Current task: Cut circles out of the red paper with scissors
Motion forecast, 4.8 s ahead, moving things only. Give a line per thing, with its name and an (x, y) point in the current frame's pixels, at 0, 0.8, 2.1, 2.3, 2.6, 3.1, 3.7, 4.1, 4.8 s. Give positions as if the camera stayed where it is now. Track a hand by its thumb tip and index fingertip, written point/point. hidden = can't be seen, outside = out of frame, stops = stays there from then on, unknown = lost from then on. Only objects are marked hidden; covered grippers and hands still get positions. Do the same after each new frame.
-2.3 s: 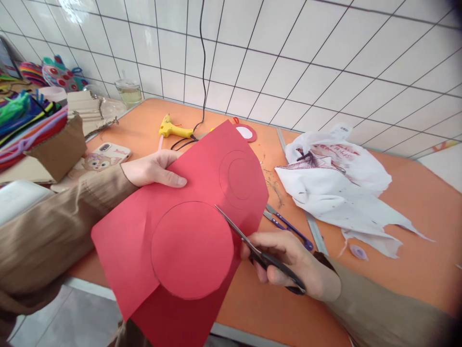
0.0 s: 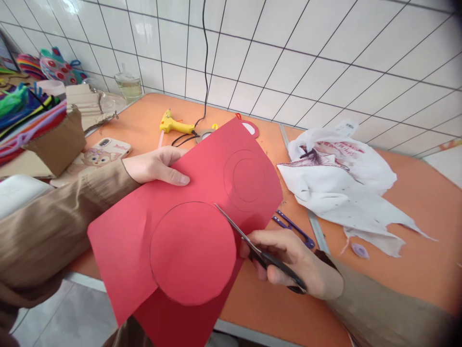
left hand: (193, 183)/(215, 162) (192, 183)/(214, 162) (196, 187)/(216, 172) (196, 187)/(216, 173) (196, 186)/(216, 171) (197, 186)/(217, 170) (196, 186)/(217, 169) stops

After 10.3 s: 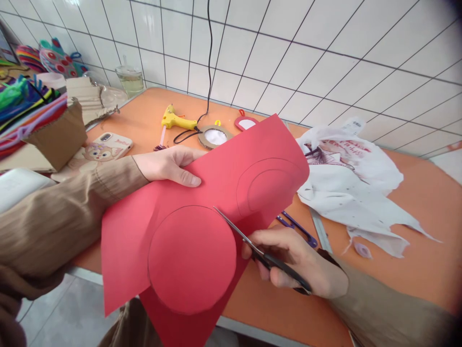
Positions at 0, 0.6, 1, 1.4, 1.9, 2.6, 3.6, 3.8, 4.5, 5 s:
right hand: (266, 276)/(248, 263) (273, 278)/(251, 268) (270, 278)/(250, 268) (265, 279)/(250, 267) (260, 280)/(250, 268) (262, 280)/(252, 269) (269, 278)/(251, 269) (269, 277)/(250, 270) (267, 276)/(254, 270) (268, 278)/(255, 273)

